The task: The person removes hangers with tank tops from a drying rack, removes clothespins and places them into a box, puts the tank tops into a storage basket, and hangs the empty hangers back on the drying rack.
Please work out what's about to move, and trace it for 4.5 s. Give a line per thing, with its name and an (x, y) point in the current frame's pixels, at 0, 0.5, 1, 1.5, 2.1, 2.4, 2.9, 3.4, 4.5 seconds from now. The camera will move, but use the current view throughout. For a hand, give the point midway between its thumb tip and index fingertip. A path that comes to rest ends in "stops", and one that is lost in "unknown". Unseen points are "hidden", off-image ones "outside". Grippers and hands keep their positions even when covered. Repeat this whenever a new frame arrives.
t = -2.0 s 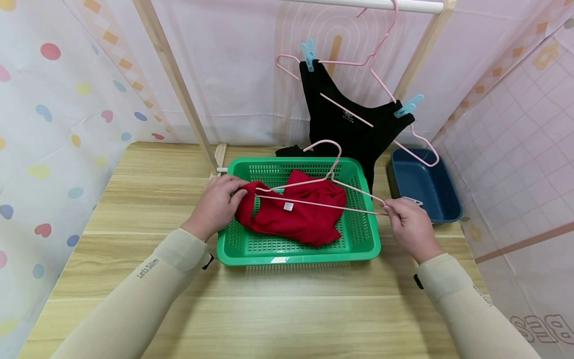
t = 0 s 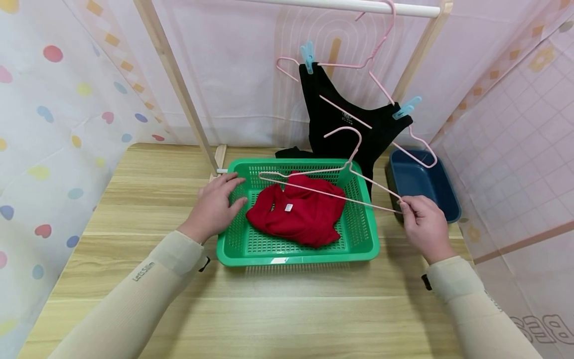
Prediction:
pink wire hanger: (344, 173) (349, 157) (343, 136) (331, 94) (306, 55) (291, 50) (262, 53) (238, 63) (229, 67)
right hand: (386, 202) (383, 198) (375, 187) (366, 160) (349, 129) (337, 121) (310, 119) (291, 124) (280, 129)

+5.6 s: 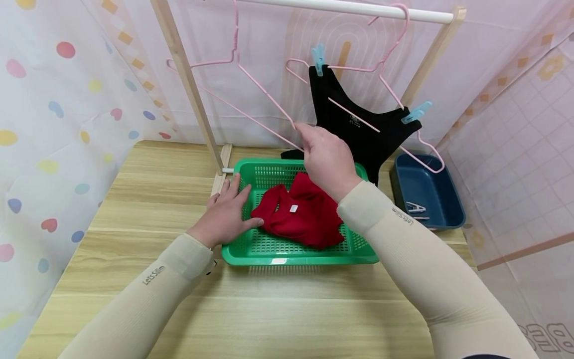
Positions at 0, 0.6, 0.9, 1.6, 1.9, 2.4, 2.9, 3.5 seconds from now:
right hand: (284, 135) (309, 153) (328, 172) (342, 203) stops

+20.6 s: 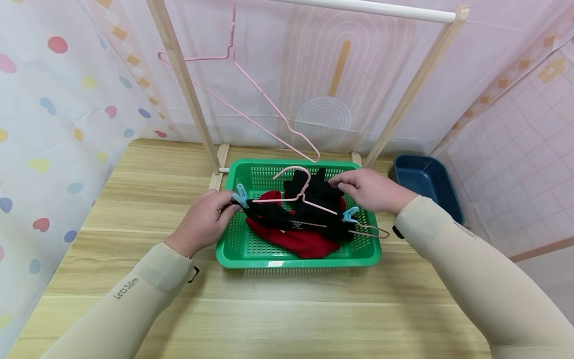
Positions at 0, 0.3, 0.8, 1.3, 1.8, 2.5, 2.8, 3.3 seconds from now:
right hand: (321, 185) (327, 186) (339, 190) (340, 194) (332, 209) stops

